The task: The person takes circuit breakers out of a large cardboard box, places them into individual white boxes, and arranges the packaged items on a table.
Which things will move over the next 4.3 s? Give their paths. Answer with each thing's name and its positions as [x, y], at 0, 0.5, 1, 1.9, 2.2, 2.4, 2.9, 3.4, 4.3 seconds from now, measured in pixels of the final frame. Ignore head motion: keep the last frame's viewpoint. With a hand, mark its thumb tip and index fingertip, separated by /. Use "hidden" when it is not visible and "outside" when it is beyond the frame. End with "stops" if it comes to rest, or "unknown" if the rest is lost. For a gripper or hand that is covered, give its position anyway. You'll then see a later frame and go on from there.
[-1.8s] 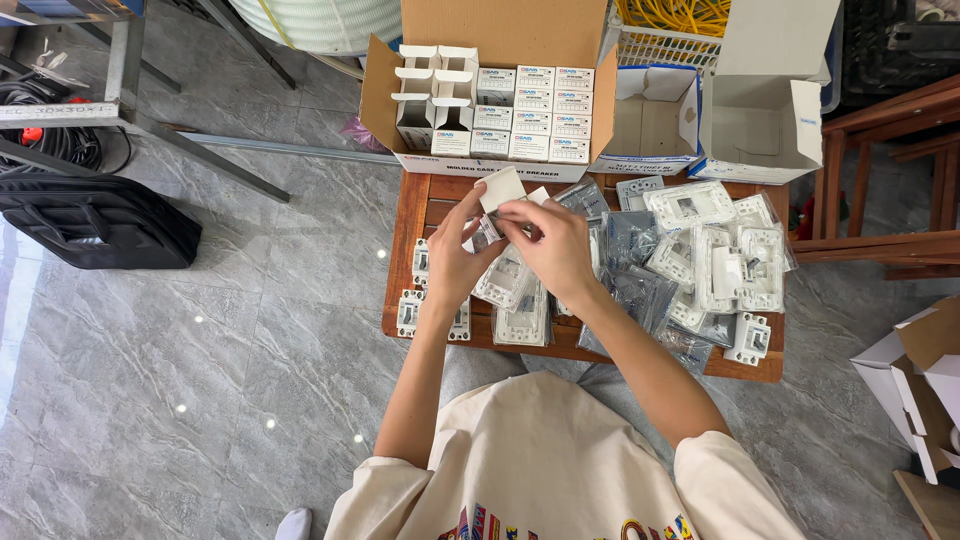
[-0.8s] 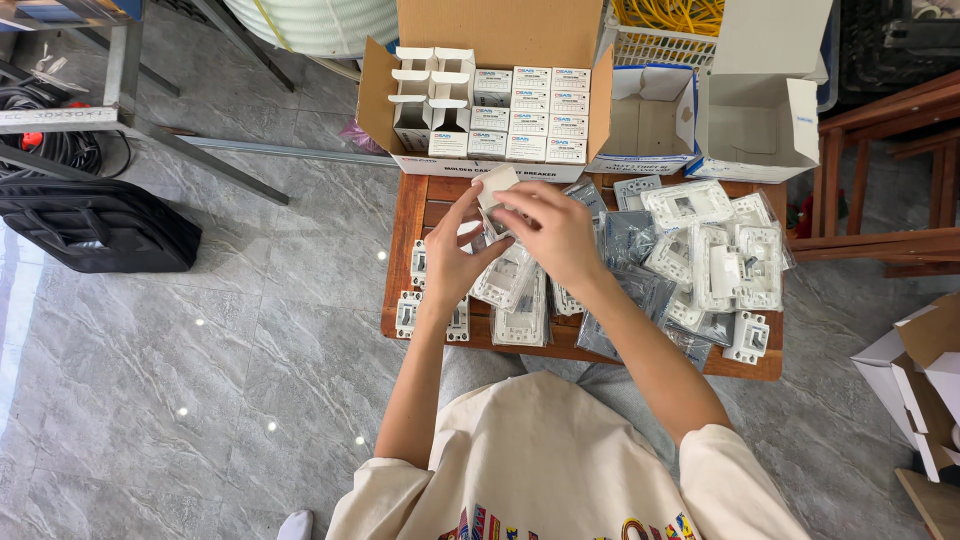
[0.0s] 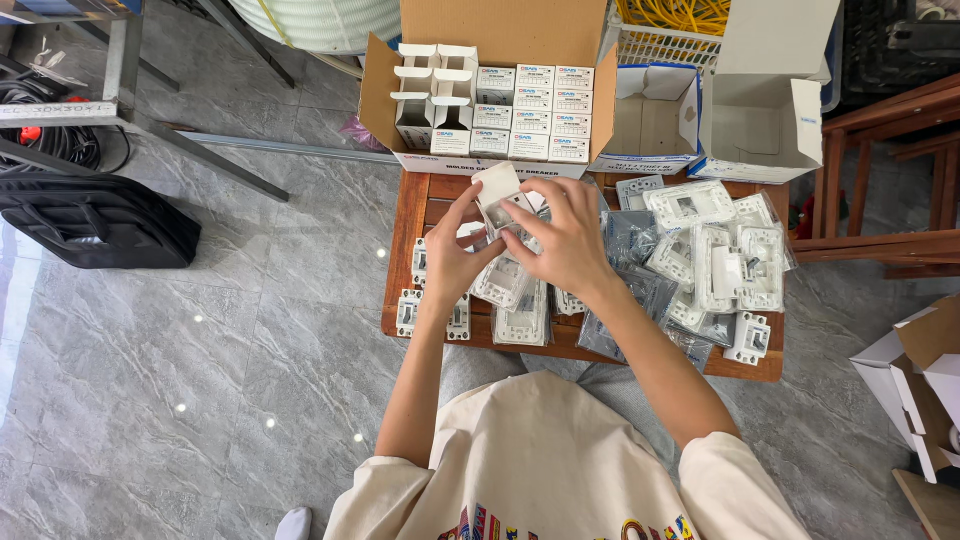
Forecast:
small white breaker box: [502, 206] [507, 204] [520, 222] [530, 233] [527, 233] [528, 238] [528, 236] [528, 238] [543, 126]
left hand: [507, 238]/[476, 183] [512, 236]/[475, 181] [521, 236]/[512, 207] [527, 240]/[520, 202] [525, 239]/[523, 207] [524, 245]/[518, 213] [520, 239]/[502, 210] [519, 238]/[500, 205] [488, 139]/[486, 114]
right hand: [508, 225]/[501, 206] [501, 237]/[511, 185] [532, 219]/[537, 187] [540, 197]/[538, 181] [539, 209]/[528, 184] [541, 222]/[528, 196] [539, 201]/[530, 190] [538, 212]/[531, 201] [559, 129]/[565, 97]

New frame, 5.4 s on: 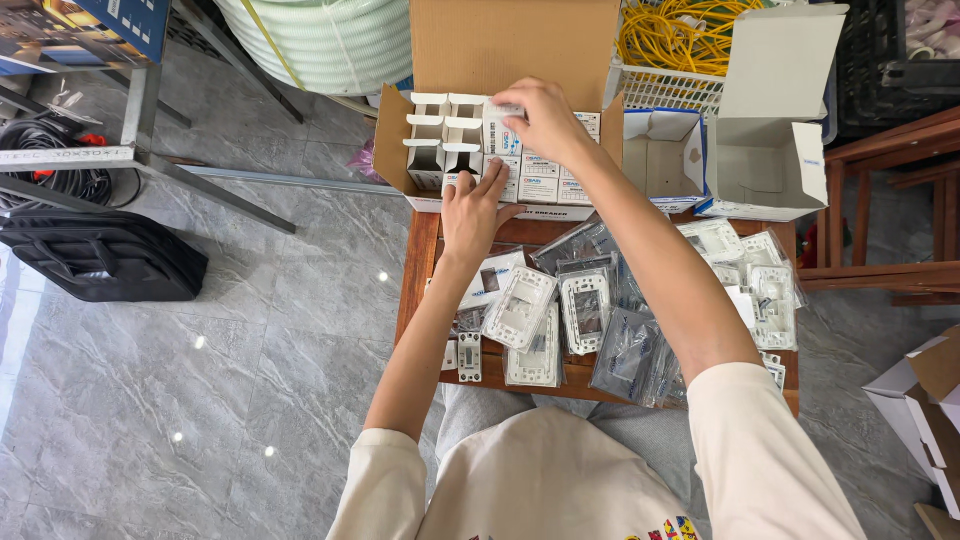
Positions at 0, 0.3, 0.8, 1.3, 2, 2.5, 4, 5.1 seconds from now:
white circuit breaker: [449, 355] [449, 355] [449, 355] [449, 355] [449, 355] [441, 358] [530, 291] [521, 299]
left hand: [520, 206]/[503, 167] [520, 208]/[502, 171] [524, 209]/[500, 171] [524, 207]/[501, 168] [487, 222]/[483, 204] [474, 372]/[437, 331] [516, 304]/[510, 285] [511, 315]/[497, 297]
right hand: [504, 120]/[492, 101] [505, 140]/[493, 118] [499, 166]/[497, 148] [492, 180]/[491, 142] [549, 240]/[546, 233] [555, 280]/[551, 271] [528, 309]/[536, 272] [550, 298]/[529, 268]

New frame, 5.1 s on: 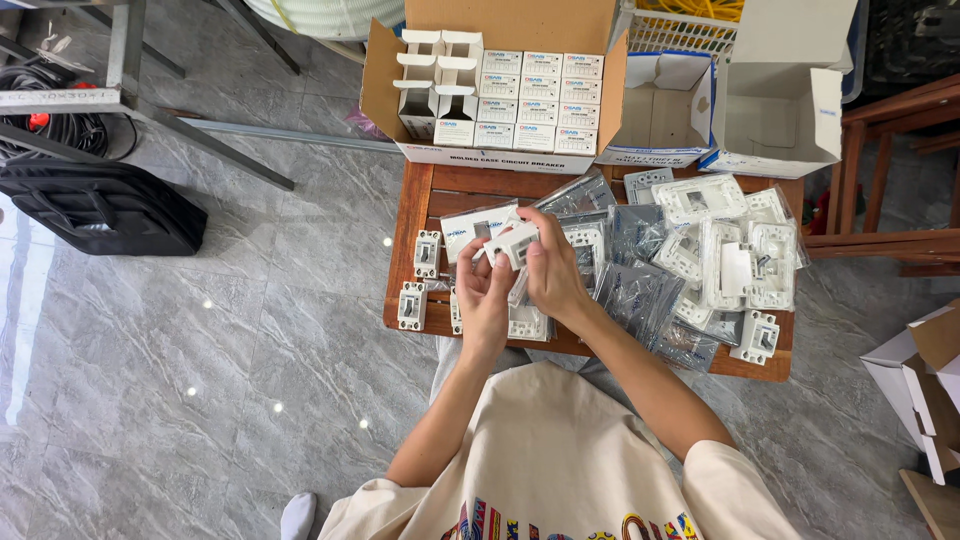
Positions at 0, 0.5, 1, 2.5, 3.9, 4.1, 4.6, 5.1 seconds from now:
left hand: [500, 259]/[488, 242] [521, 264]/[497, 226] [509, 262]/[504, 228] [522, 251]/[502, 236] [378, 102]/[378, 104] [372, 102]/[372, 111] [387, 105]/[380, 111] [384, 103]/[377, 114]
right hand: [539, 241]/[520, 211] [523, 233]/[519, 189] [518, 236]/[512, 209] [530, 272]/[534, 236] [554, 237]/[563, 203] [552, 222]/[558, 198] [543, 221]/[545, 198] [445, 54]/[442, 32]

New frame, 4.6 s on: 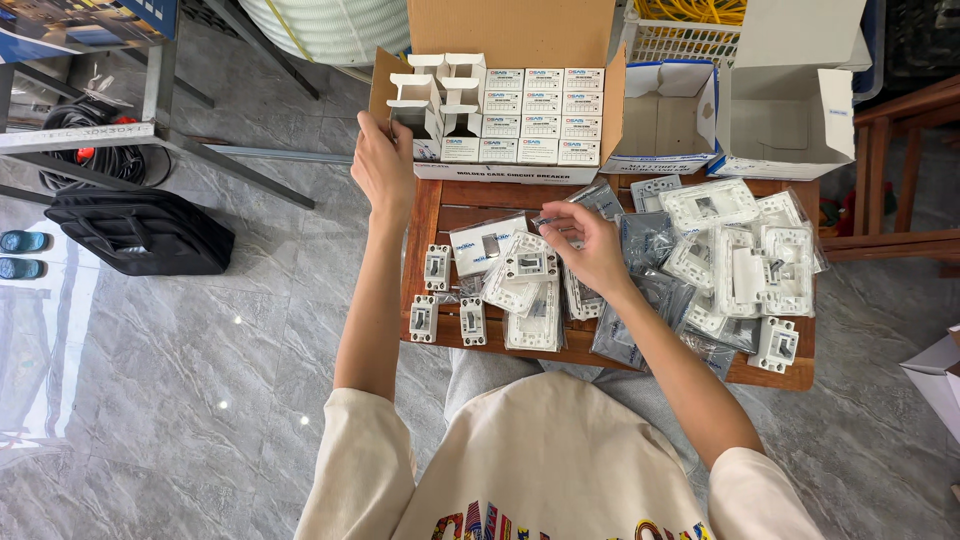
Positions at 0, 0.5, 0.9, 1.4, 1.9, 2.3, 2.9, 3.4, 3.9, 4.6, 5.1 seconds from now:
small white breaker box: [414, 127] [413, 127] [401, 130] [397, 158] [508, 189] [549, 194] [545, 210] [555, 223] [516, 201] [480, 193] [499, 199]
white circuit breaker: [530, 264] [530, 264] [530, 264] [530, 264] [530, 264] [530, 264] [530, 264] [530, 264] [530, 264] [540, 247] [563, 196]
open empty white box: [415, 93] [416, 93] [415, 95] [423, 111] stops
left hand: [391, 126]/[385, 133] [388, 125]/[382, 135] [382, 135]/[380, 143] [370, 168]/[370, 180] [482, 199]/[483, 221] [524, 212]/[529, 163] [533, 221]/[517, 177] [514, 225]/[525, 193] [478, 213]/[479, 180] [489, 219]/[441, 177] [504, 224]/[474, 175]
right hand: [544, 232]/[544, 210] [442, 77]/[439, 56] [428, 75]/[441, 95] [429, 99]/[435, 97] [518, 204]/[527, 176] [551, 202]/[556, 168] [560, 222]/[555, 189] [574, 227]/[546, 206] [577, 204]/[560, 186] [535, 267]/[536, 243] [567, 207]/[567, 153]

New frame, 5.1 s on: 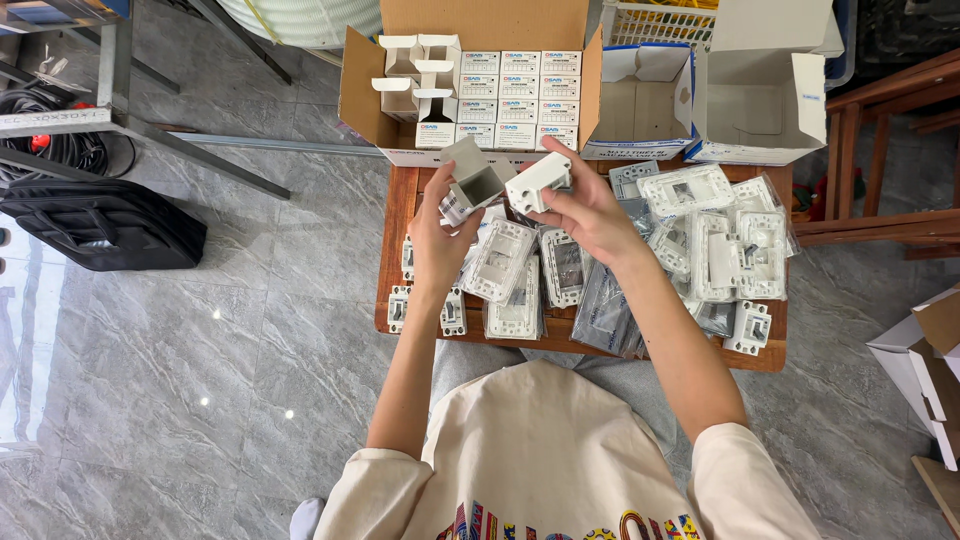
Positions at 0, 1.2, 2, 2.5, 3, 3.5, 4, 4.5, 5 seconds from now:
small white breaker box: [471, 186] [480, 200] [443, 178] [387, 194] [403, 197] [459, 198] [483, 219] [484, 211] [481, 219]
white circuit breaker: [538, 183] [516, 184] [449, 176] [396, 191] [412, 193] [470, 197] [497, 222] [499, 212] hidden
small clear bag of screws: hidden hidden hidden [420, 285] [441, 249] [495, 216] [521, 222] [516, 204] [493, 218]
left hand: [479, 212]/[446, 162] [494, 215]/[475, 165] [451, 202]/[410, 159] [403, 217]/[346, 182] [417, 220]/[365, 186] [472, 225]/[426, 176] [488, 246]/[452, 206] [486, 235]/[465, 193] [490, 241]/[479, 197]
right hand: [541, 194]/[542, 138] [523, 185]/[532, 145] [509, 197]/[510, 177] [422, 285]/[433, 272] [454, 253]/[450, 249] [511, 228]/[515, 216] [518, 225]/[521, 209] [524, 213]/[526, 195] [502, 216]/[498, 215]

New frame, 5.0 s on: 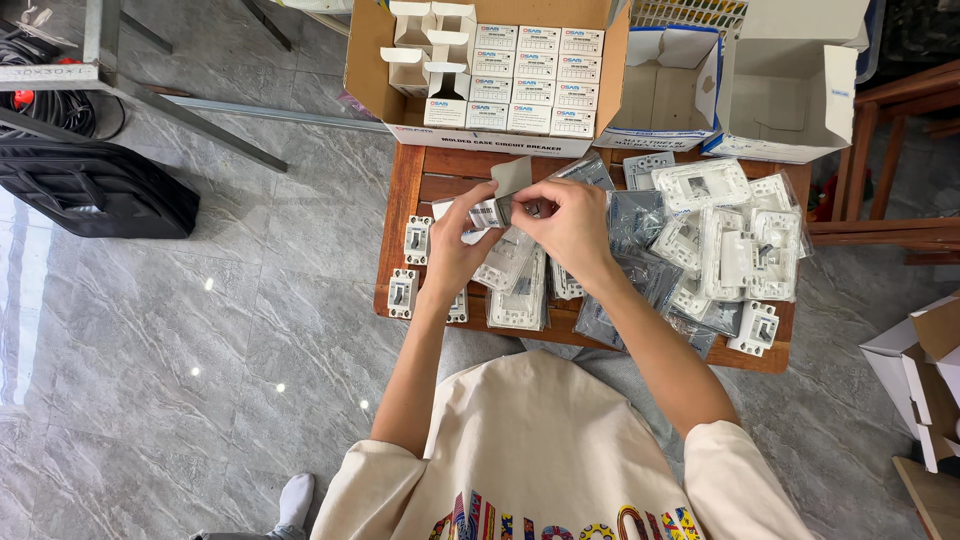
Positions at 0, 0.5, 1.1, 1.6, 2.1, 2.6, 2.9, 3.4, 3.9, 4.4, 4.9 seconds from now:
small white breaker box: [494, 206] [493, 202] [502, 194] [510, 211] [517, 214] [518, 216] [515, 219] [512, 221] [472, 185] [393, 105] [399, 97]
left hand: [501, 228]/[493, 182] [499, 224]/[486, 177] [507, 226]/[479, 172] [511, 222]/[501, 183] [516, 221]/[496, 177] [509, 221]/[498, 180] [507, 217]/[496, 185] [502, 219]/[497, 193] [478, 203]/[475, 160] [385, 122]/[388, 87] [399, 113]/[402, 75]
right hand: [517, 204]/[513, 202] [504, 218]/[492, 203] [510, 227]/[501, 202] [527, 200]/[516, 190] [527, 173]/[517, 163] [523, 196]/[519, 177] [519, 207]/[513, 186] [514, 217]/[512, 192] [506, 208]/[499, 167] [513, 216]/[514, 171] [516, 218]/[518, 173]

